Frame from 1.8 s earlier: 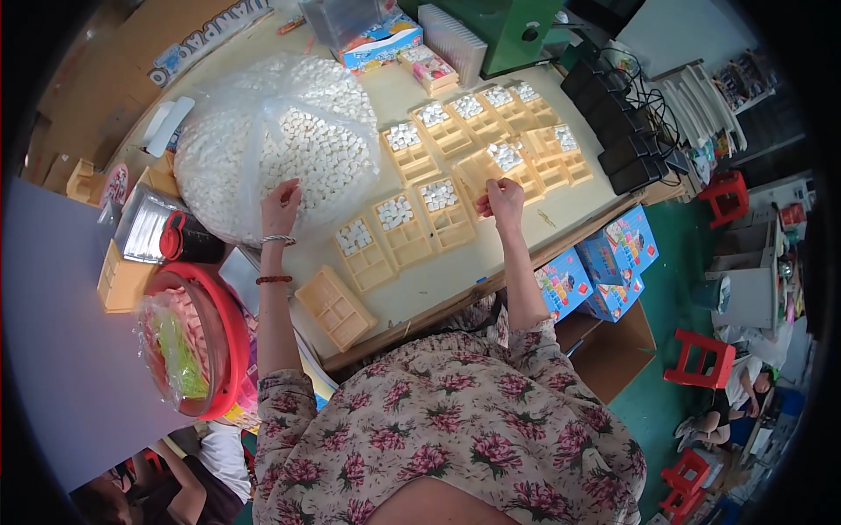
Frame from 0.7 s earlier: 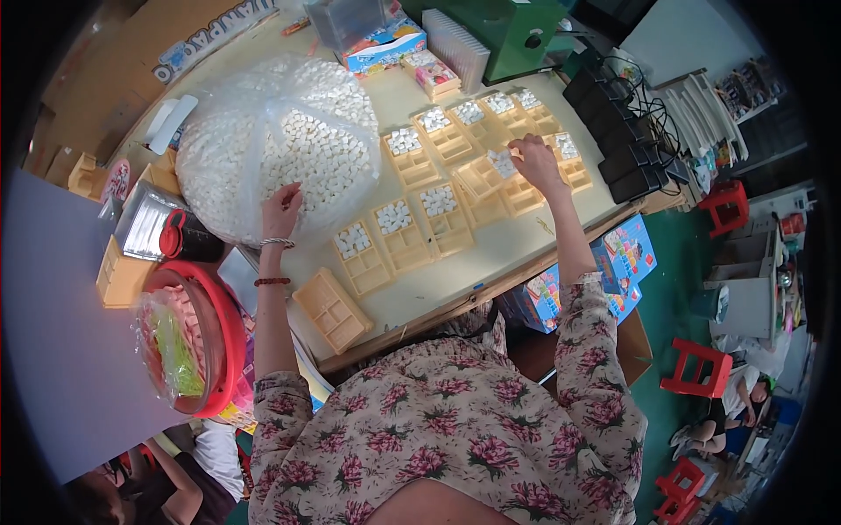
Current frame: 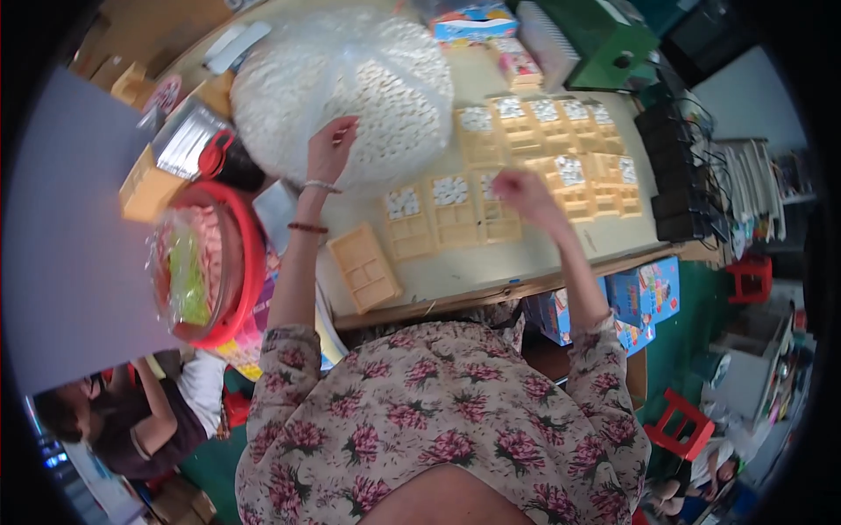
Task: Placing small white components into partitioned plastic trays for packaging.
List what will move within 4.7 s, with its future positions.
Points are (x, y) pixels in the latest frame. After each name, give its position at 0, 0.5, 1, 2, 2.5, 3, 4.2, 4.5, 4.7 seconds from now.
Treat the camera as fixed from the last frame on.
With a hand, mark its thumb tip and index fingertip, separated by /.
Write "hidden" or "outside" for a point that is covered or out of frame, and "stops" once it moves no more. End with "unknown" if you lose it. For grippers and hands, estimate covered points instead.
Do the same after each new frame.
beige partitioned plastic tray: (363, 266) (356, 268) (395, 190) (406, 164) (429, 172) (450, 188) (478, 184) stops
left hand: (352, 130)/(354, 121) (356, 132)/(359, 123) (368, 116)/(364, 108) (361, 126)/(364, 112) (369, 152)/(369, 149) (421, 202)/(421, 190) (448, 172)/(453, 166) stops
right hand: (497, 194)/(494, 193) (387, 282)/(396, 283) (421, 204)/(433, 211) (434, 169)/(443, 175) (455, 192)/(462, 196) (464, 217)/(471, 223) (509, 210)/(516, 206) (515, 215)/(518, 217) (512, 214)/(515, 216)

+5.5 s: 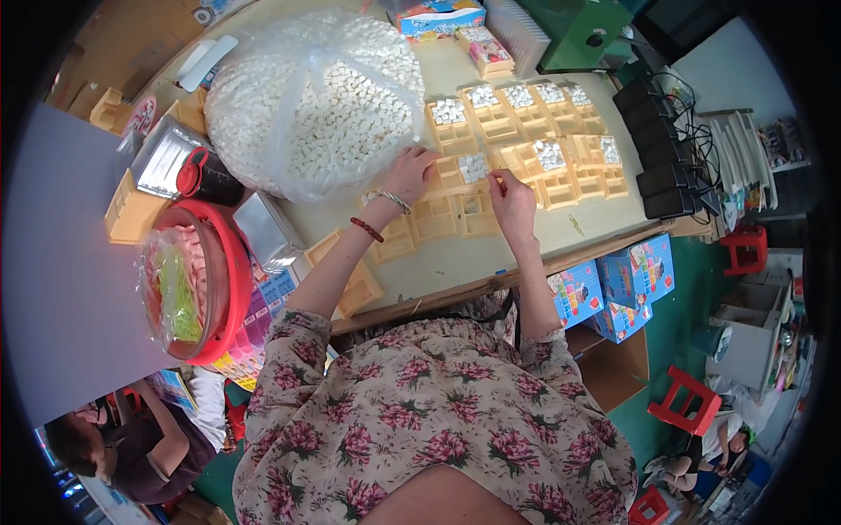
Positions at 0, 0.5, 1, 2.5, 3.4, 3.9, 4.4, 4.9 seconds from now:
beige partitioned plastic tray: (350, 277) (350, 277) (344, 272) (374, 159) (385, 203) (368, 248) (350, 236) (347, 239)
beige partitioned plastic tray: hidden hidden hidden (349, 271) (351, 268) (325, 297) (313, 307) (308, 303)
stack of empty beige trays: (351, 278) (351, 278) (351, 278) (351, 278) (354, 270) (330, 296) (318, 306) (312, 302)
left hand: (431, 166)/(437, 158) (341, 161)/(347, 151) (323, 159)/(327, 150) (318, 136)/(320, 130) (354, 272)/(313, 262) (323, 304)/(308, 287) (316, 310)/(288, 293) (312, 304)/(282, 291)
right hand: (491, 180)/(495, 178) (394, 258)/(401, 258) (375, 281)/(383, 280) (409, 170)/(419, 176) (413, 216)/(427, 219) (399, 258)/(409, 259) (371, 251)/(384, 253) (345, 243)/(348, 241)

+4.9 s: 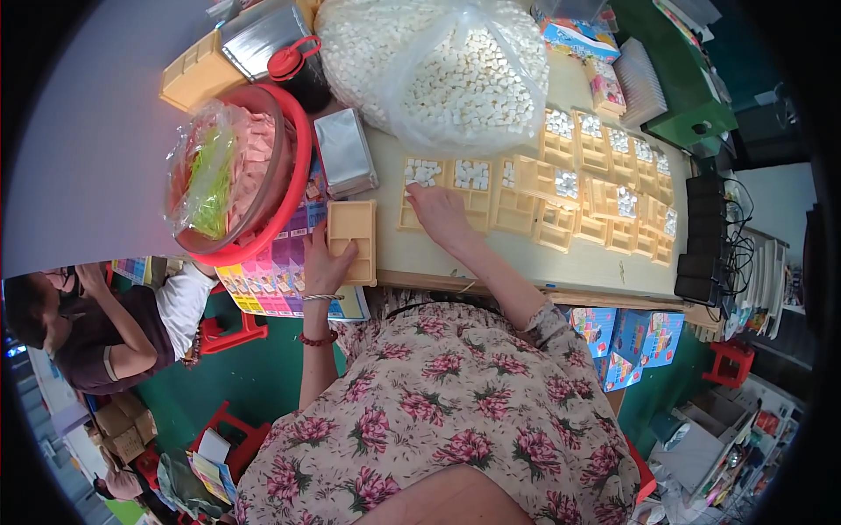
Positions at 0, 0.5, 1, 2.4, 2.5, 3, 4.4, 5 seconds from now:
beige partitioned plastic tray: (351, 241) (363, 249) (351, 245) (493, 128) (493, 129) (489, 123) (642, 266) (650, 282)
left hand: (353, 245)/(324, 220) (364, 253)/(332, 227) (357, 247)/(323, 228) (486, 110)/(486, 94) (486, 111)/(487, 95) (452, 76)/(456, 64) (456, 109)/(458, 97) (447, 111)/(449, 100)
right hand: (415, 198)/(418, 197) (435, 189)/(439, 180) (376, 269)/(386, 271) (505, 143)/(519, 155) (505, 143)/(518, 154) (505, 147)/(515, 158) (624, 287)/(622, 291) (640, 293)/(635, 300)

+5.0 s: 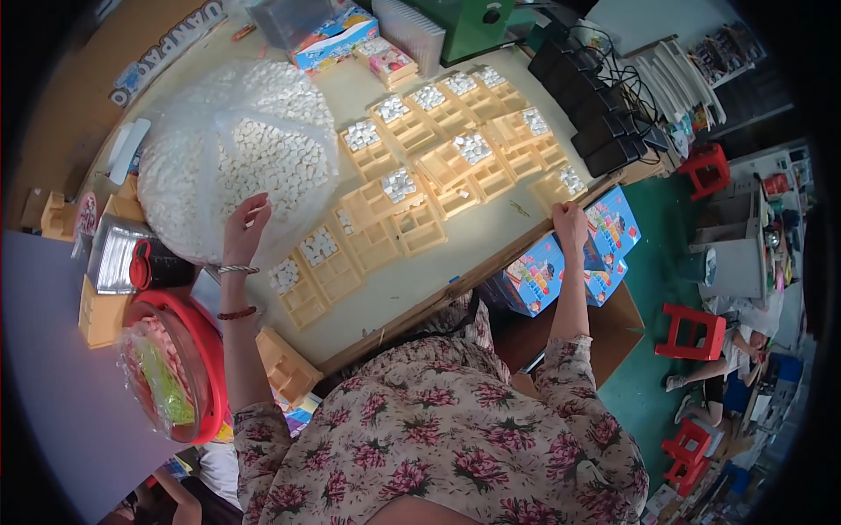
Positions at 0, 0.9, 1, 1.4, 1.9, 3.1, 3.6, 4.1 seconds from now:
beige partitioned plastic tray: (285, 366) (285, 366) (285, 366) (282, 365) (281, 364) (294, 217) (295, 197) (297, 193)
left hand: (267, 209)/(265, 196) (233, 227)/(231, 214) (230, 222)/(229, 210) (223, 228)/(222, 216) (239, 213)/(237, 202) (291, 197)/(282, 184) (264, 197)/(252, 184) (274, 204)/(256, 189)
right hand: (560, 204)/(561, 213) (431, 181)/(440, 180) (373, 169)/(379, 163) (305, 361)/(315, 350) (311, 365)/(320, 361) (318, 215)/(331, 213) (324, 200)/(335, 199) (327, 192)/(340, 192)

